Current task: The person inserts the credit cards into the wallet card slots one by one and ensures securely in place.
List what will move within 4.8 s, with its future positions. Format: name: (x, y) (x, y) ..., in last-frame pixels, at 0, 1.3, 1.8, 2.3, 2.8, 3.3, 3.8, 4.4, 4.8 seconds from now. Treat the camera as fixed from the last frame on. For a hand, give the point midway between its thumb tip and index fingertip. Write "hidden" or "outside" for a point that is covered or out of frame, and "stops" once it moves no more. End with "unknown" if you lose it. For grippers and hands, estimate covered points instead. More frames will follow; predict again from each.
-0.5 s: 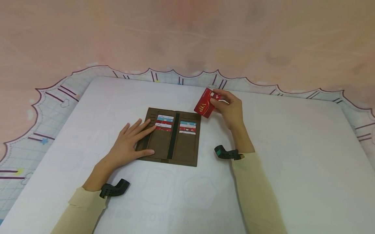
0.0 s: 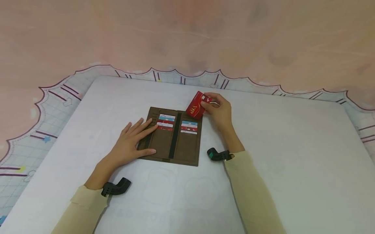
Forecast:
red VIP card: (198, 105) (194, 111) (193, 113) (192, 115) (192, 116) stops
right hand: (200, 97) (194, 104) (193, 106) (191, 108) (190, 111) (190, 112) (190, 113) stops

